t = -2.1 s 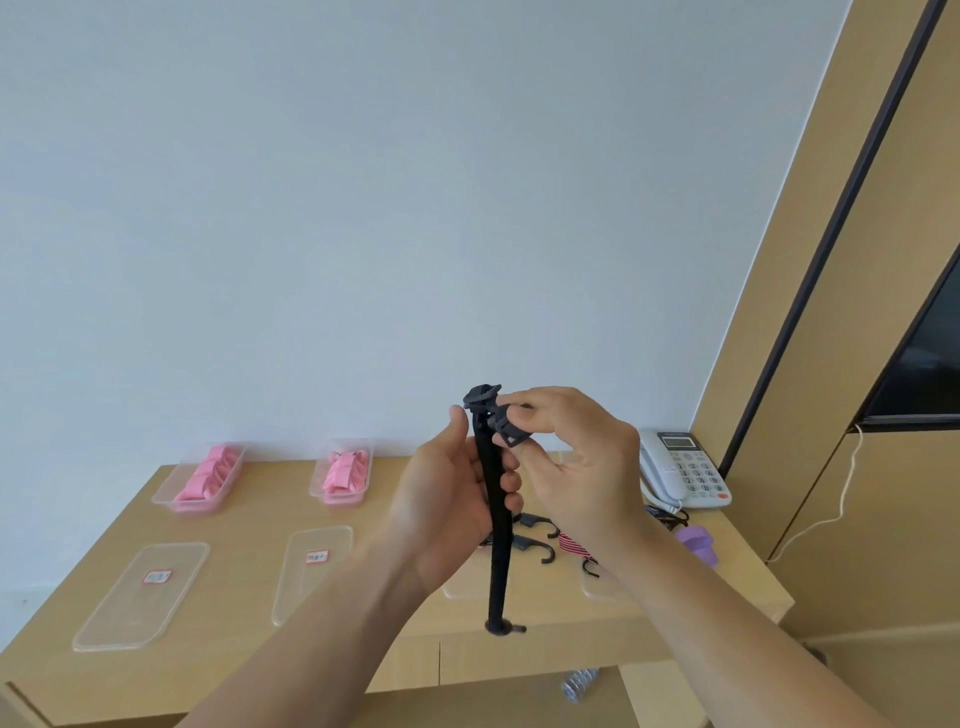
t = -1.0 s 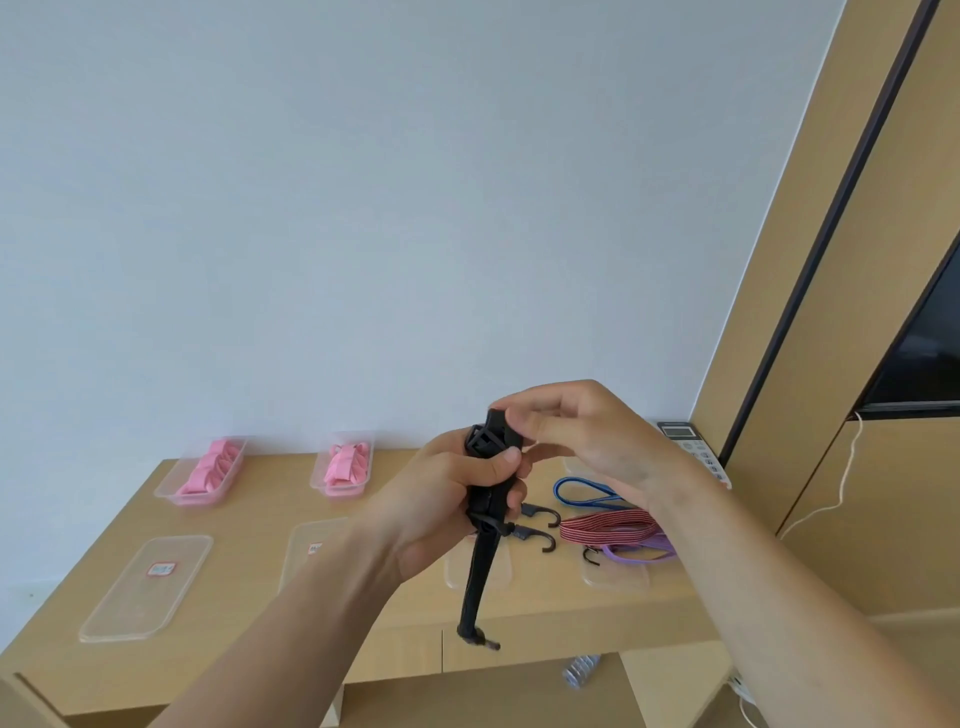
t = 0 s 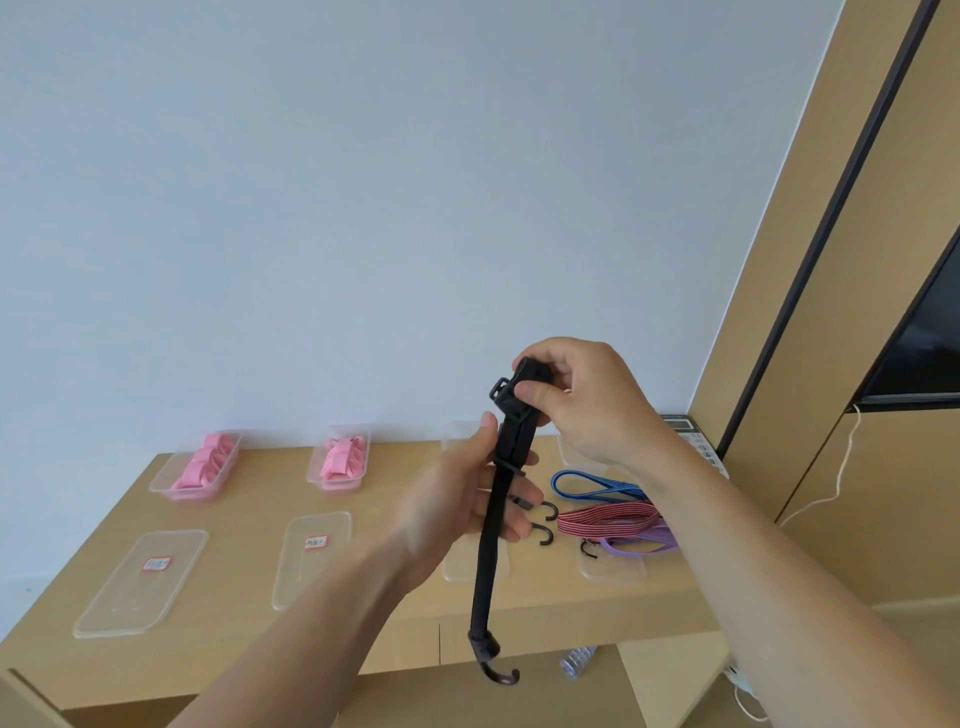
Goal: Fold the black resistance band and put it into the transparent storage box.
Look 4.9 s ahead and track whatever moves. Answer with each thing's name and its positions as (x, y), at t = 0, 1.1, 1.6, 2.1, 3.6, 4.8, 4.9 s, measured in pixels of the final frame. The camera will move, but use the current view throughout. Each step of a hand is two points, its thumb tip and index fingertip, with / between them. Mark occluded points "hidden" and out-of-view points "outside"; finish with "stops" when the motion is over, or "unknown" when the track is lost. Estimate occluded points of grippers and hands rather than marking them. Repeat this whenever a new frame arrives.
black resistance band with hooks: (510, 447) (485, 456) (477, 460) (502, 463) (449, 512) (458, 431) (466, 427)
left hand: (493, 415)/(536, 466) (458, 398)/(518, 424) (482, 410)/(512, 420) (502, 416)/(537, 431) (451, 462)/(450, 471) (438, 403)/(445, 417) (436, 411)/(436, 423)
right hand: (516, 387)/(512, 375) (498, 433)/(498, 414) (498, 432)/(494, 421) (504, 415)/(504, 389) (447, 544)/(467, 497) (453, 441)/(460, 416) (458, 436)/(470, 414)

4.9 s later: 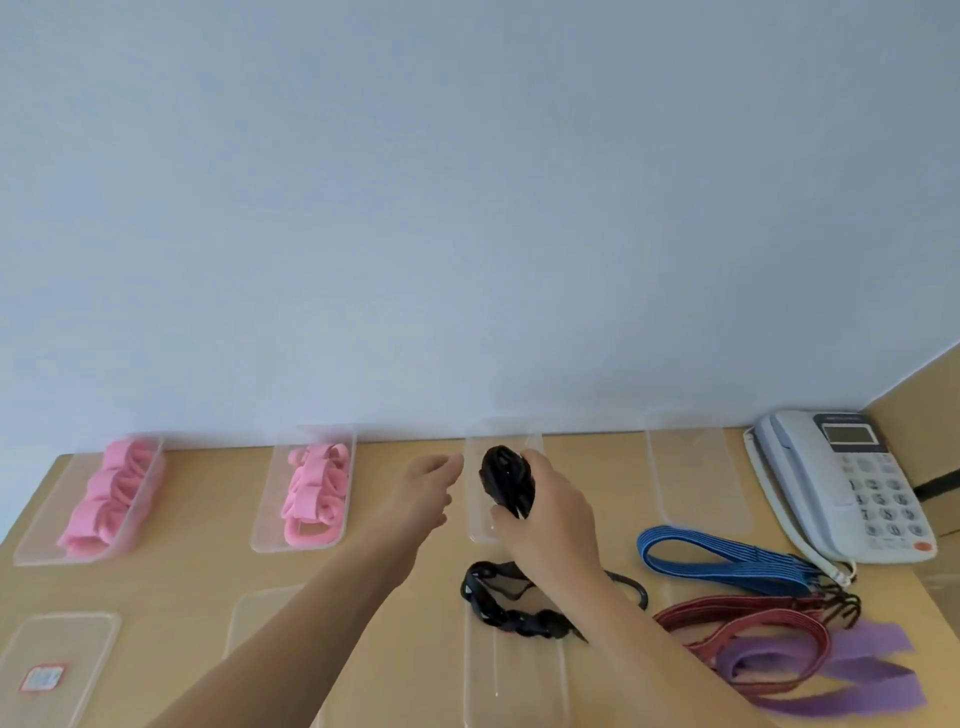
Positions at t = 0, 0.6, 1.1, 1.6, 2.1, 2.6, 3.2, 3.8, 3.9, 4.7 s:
black resistance band with hooks: (507, 480) (488, 455) (488, 459) (498, 472) stops
black twisted resistance band with hooks: (510, 608) (510, 608) (510, 608) (510, 608) (526, 595) (517, 604) outside outside outside outside
left hand: (455, 452)/(455, 459) (467, 470)/(467, 462) (460, 469)/(464, 461) (453, 540)/(455, 525) (492, 619)/(481, 545) (459, 610)/(463, 563) outside outside outside outside
right hand: (494, 502)/(515, 452) (475, 464)/(513, 430) (479, 474)/(513, 431) (549, 528)/(550, 513) (572, 625)/(573, 545) (568, 625)/(553, 590) outside outside outside outside

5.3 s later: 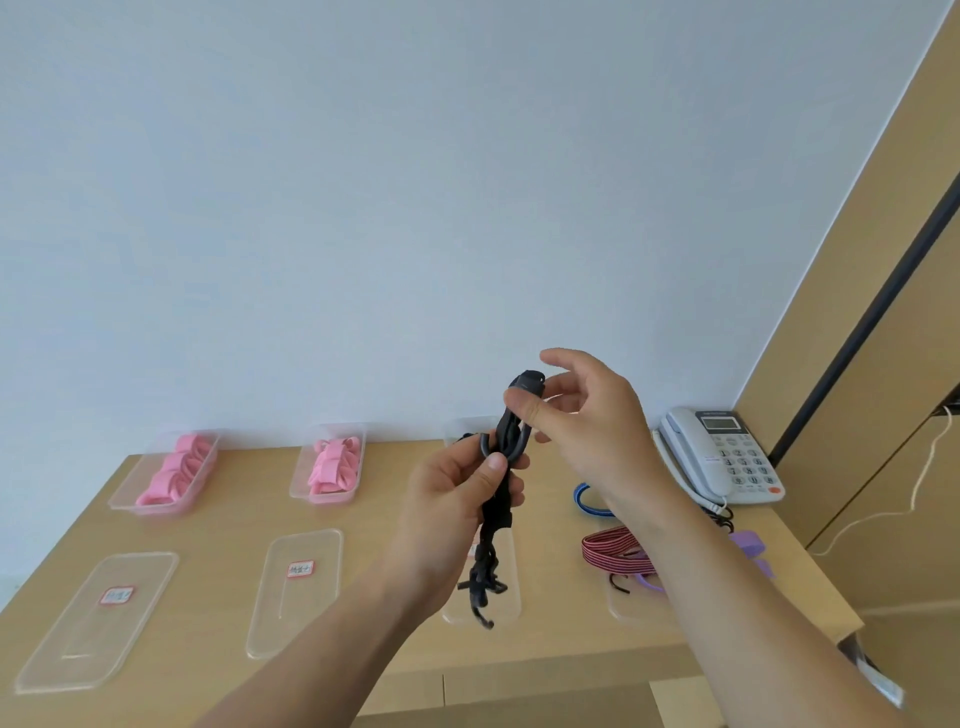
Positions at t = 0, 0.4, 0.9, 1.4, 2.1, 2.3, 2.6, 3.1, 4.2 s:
black twisted resistance band with hooks: (499, 480) (499, 495) (484, 499) (486, 501) (482, 497) (481, 492) (481, 501) (499, 479) (512, 457)
left hand: (496, 457)/(522, 460) (499, 463)/(525, 462) (487, 438)/(515, 452) (480, 415)/(511, 423) (480, 419)/(522, 425) (485, 423)/(522, 435) (490, 423)/(532, 444) (495, 459)/(525, 467) (508, 473)/(520, 491)
right hand: (505, 394)/(529, 365) (516, 400)/(504, 384) (512, 435)/(496, 398) (497, 465)/(478, 417) (487, 487)/(489, 465) (499, 424)/(502, 397) (487, 427)/(487, 427) (511, 405)/(512, 421) (523, 398)/(526, 384)

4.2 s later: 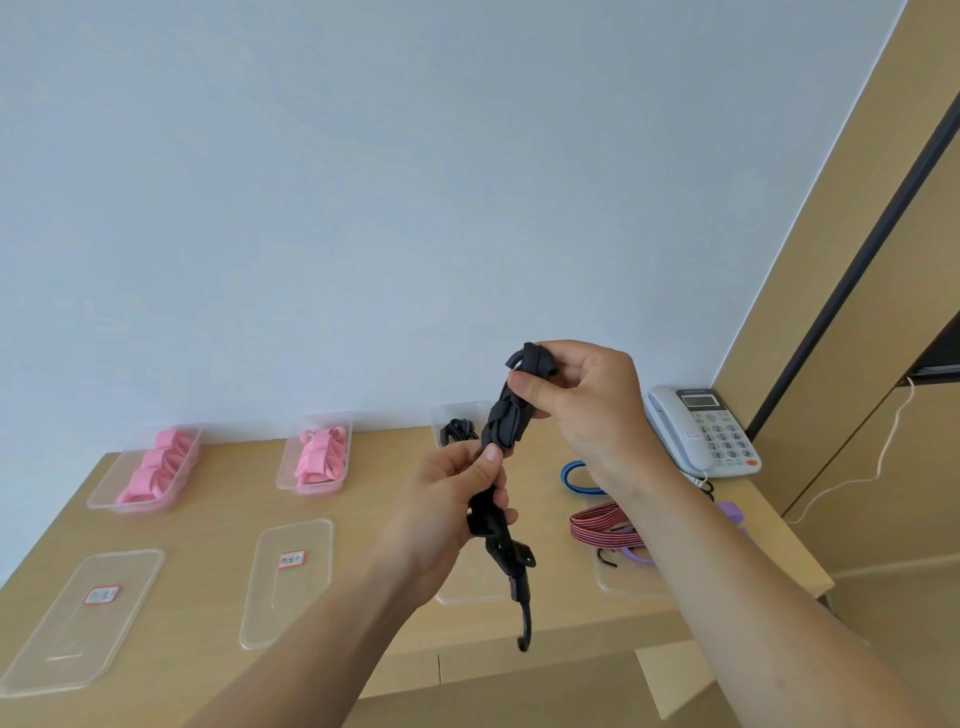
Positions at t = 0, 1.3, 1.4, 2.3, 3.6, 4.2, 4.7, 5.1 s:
black twisted resistance band with hooks: (502, 435) (487, 469) (481, 462) (483, 448) (485, 419) (430, 473) (371, 487) (396, 462)
left hand: (499, 452)/(511, 469) (464, 408)/(504, 414) (463, 400)/(500, 403) (493, 421)/(509, 396) (479, 455)/(506, 442) (420, 428)/(463, 445) (378, 459)/(391, 457) (407, 444)/(418, 445)
right hand: (512, 378)/(514, 364) (494, 423)/(493, 391) (482, 446)/(480, 406) (493, 406)/(481, 402) (502, 421)/(503, 372) (441, 490)/(440, 443) (388, 506)/(387, 471) (372, 502)/(408, 459)

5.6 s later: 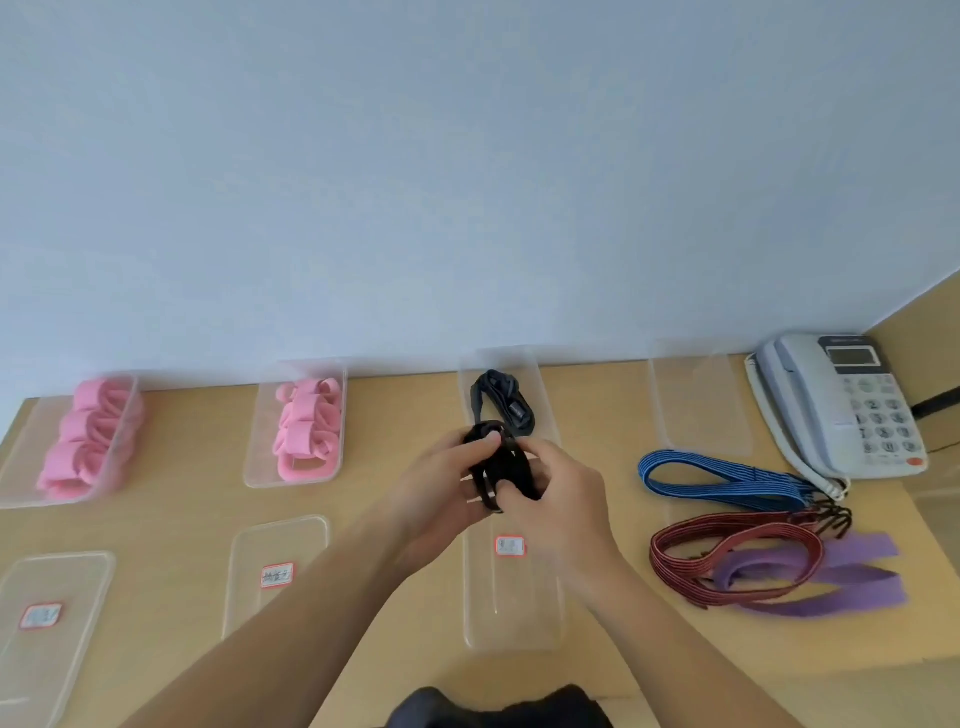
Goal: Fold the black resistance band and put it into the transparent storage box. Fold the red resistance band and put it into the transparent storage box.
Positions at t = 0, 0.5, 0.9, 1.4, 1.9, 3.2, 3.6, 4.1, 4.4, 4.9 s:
black twisted resistance band with hooks: (502, 467) (506, 417) (495, 418) (503, 417) (510, 421) (495, 422) stops
red striped resistance band: (735, 555) (735, 555) (735, 555) (735, 555) (735, 555) (735, 555) (735, 555) (736, 535) (738, 532) (806, 517)
left hand: (500, 441)/(514, 442) (475, 420)/(468, 419) (470, 426)/(466, 416) (490, 411)/(486, 407) (497, 404)/(483, 374) (541, 546)/(543, 510) (675, 599)/(653, 523) (724, 555)/(680, 487) (712, 540)/(707, 526) (777, 539)/(784, 519)
right hand: (507, 483)/(499, 446) (514, 435)/(512, 413) (515, 438)/(515, 420) (514, 425)/(514, 414) (534, 420)/(539, 402) (618, 582)/(636, 538) (786, 633)/(796, 570) (789, 536)/(780, 502) (785, 540)/(781, 510) (880, 541)/(870, 508)

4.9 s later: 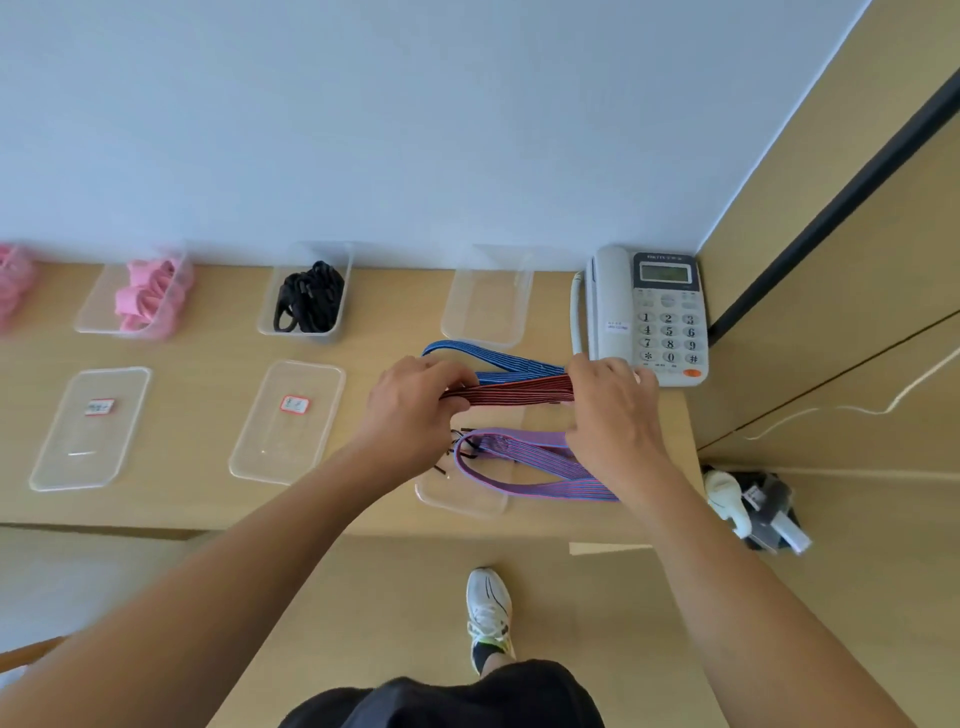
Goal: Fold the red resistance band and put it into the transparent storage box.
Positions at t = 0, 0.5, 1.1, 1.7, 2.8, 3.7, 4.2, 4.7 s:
red striped resistance band: (511, 390) (367, 475) outside outside hidden outside outside outside
left hand: (453, 395)/(470, 381) (327, 497)/(332, 390) outside unknown
right hand: (582, 421)/(574, 388) (371, 523)/(382, 515) outside unknown

